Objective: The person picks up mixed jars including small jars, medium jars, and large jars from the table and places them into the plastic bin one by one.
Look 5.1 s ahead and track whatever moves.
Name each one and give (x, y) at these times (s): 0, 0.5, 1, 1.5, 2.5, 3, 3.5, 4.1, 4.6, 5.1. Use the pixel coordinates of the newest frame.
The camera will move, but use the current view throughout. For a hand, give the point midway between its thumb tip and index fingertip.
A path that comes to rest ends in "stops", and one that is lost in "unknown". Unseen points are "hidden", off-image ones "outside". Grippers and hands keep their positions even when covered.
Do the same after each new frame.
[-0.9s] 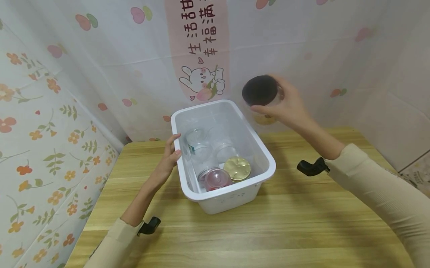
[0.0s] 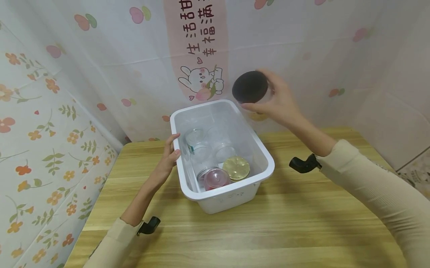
clear plastic jar with black lid: (254, 95) (250, 95) (249, 92) (246, 91) (233, 96) (226, 102) (219, 113) (212, 154) stops
right hand: (251, 88) (246, 88) (244, 86) (241, 84) (227, 92) (221, 101) (213, 112) (235, 108) (263, 119) (276, 134)

